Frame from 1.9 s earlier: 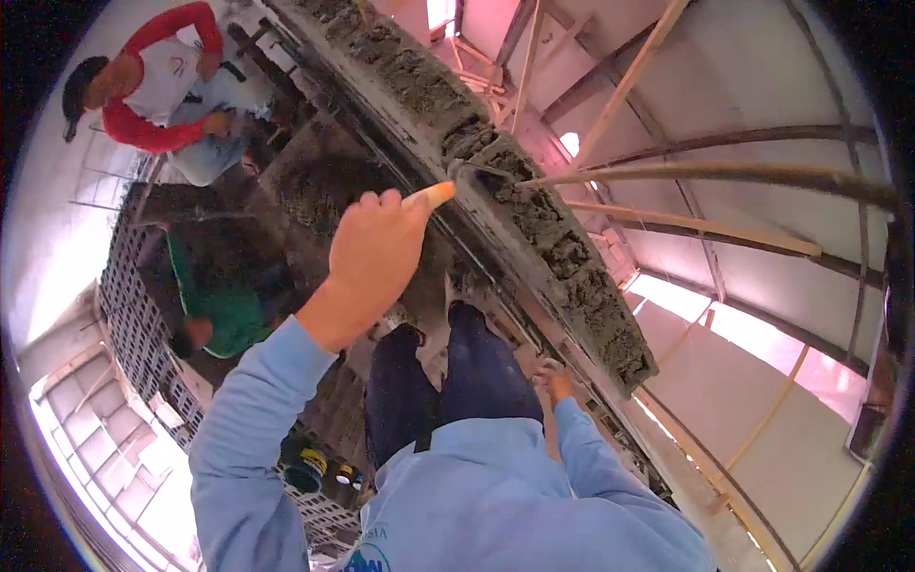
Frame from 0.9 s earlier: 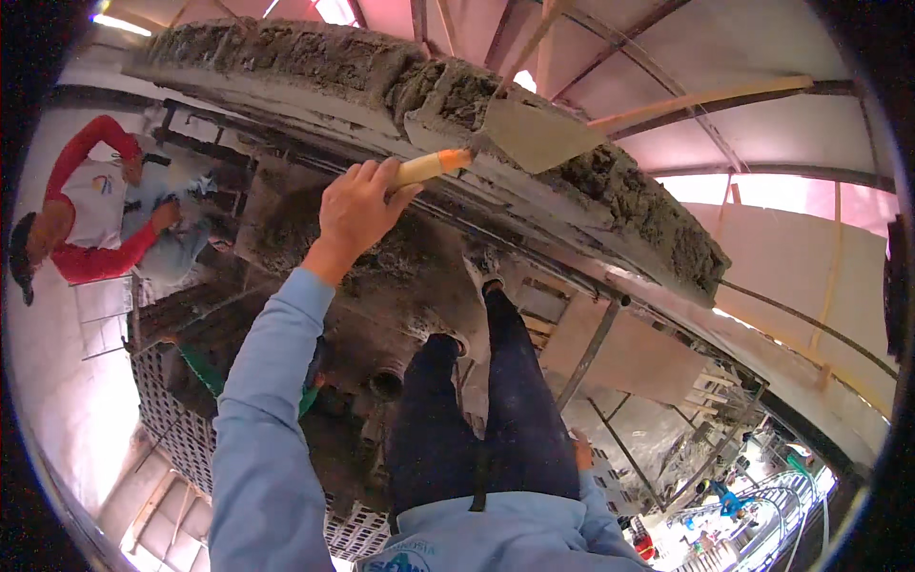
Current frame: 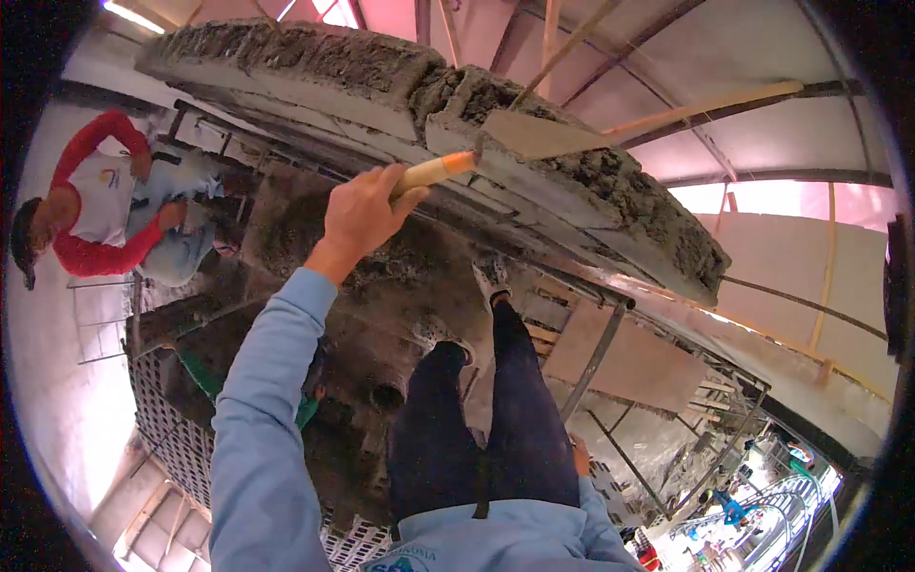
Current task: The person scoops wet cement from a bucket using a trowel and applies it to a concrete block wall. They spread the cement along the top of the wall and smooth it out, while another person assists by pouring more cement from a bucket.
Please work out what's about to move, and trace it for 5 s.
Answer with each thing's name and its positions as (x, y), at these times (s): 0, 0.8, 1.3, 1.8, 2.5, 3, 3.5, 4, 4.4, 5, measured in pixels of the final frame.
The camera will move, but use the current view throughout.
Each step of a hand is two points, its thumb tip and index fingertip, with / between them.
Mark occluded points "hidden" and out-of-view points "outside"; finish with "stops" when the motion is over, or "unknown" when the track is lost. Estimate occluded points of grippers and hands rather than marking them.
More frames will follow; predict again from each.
trowel with orange wooden handle: (479, 152) (403, 176) (440, 173) (504, 249) (500, 176) (484, 197) (428, 244) (500, 181) (284, 225) (301, 385)
left hand: (421, 188)/(399, 171) (341, 237)/(326, 205) (404, 257)/(382, 225) (497, 335)/(463, 299) (507, 268)/(466, 236) (488, 288)/(456, 257) (430, 333)/(396, 308) (503, 255)/(480, 249) (357, 314)/(355, 316) (323, 400)/(338, 408)
right hand: (564, 447)/(566, 433) (543, 447)/(547, 434) (552, 413)/(554, 404) (611, 366)/(603, 363) (610, 367)/(602, 362) (622, 360)/(614, 355) (630, 361)/(623, 358) (648, 337)/(642, 329) (649, 323)/(640, 320) (584, 285)/(581, 268)

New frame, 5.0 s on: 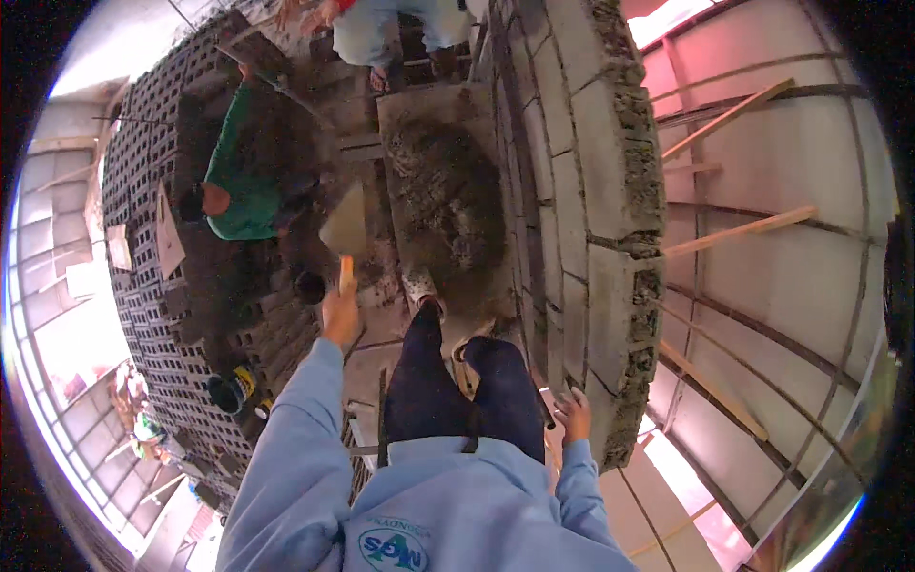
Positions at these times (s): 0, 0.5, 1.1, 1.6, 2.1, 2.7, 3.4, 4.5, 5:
trowel with orange wooden handle: (346, 255) (360, 266) (383, 155) (405, 149) (416, 147) (429, 167) (388, 204) (418, 184) (420, 180)
left hand: (351, 283)/(350, 297) (362, 292)/(360, 307) (393, 174)/(386, 180) (420, 178)/(406, 171) (432, 183)/(415, 172) (439, 205)/(421, 188) (396, 221)/(394, 233) (427, 200)/(423, 210) (429, 195)/(422, 205)
right hand: (568, 398)/(572, 388) (498, 297)/(498, 283) (449, 262)/(446, 244) (446, 251)/(443, 236) (441, 257)/(438, 244) (441, 265)/(439, 252) (445, 268)/(443, 254) (463, 253)/(464, 244) (468, 253)/(470, 243)

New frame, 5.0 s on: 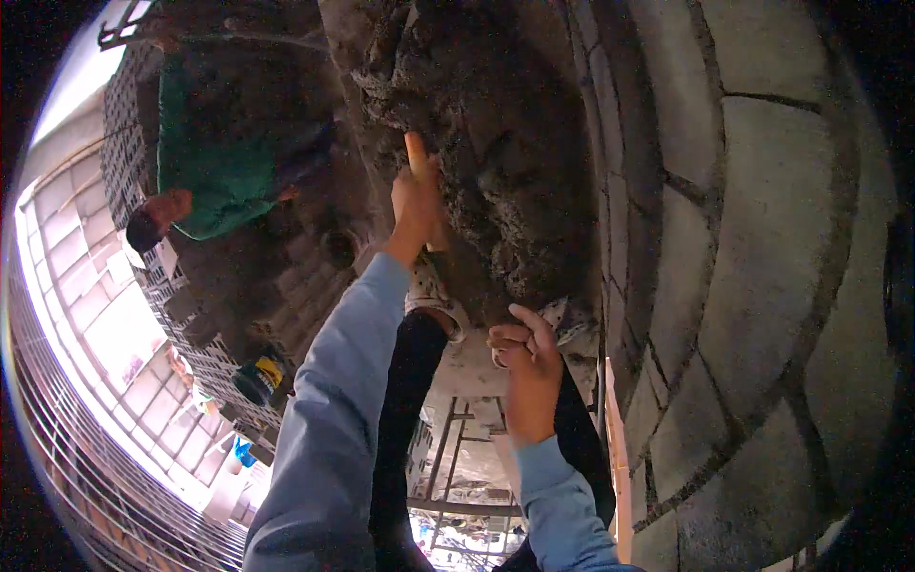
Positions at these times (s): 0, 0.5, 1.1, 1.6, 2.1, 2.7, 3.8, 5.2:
trowel with orange wooden handle: (412, 134) (394, 180) (432, 205) (451, 162) (438, 170) (438, 199) (430, 235) hidden
left hand: (432, 164)/(424, 183) (420, 213)/(420, 224) (455, 257)/(431, 252) (461, 209)/(452, 217) (468, 209)/(462, 218) (462, 248)/(459, 241) (448, 291)/(444, 283) unknown
right hand: (505, 344)/(512, 310) (493, 344)/(497, 310) (496, 349)/(500, 310) (502, 343)/(506, 308) (510, 344)/(515, 311) (523, 334)/(527, 311) (533, 354)/(535, 336) unknown

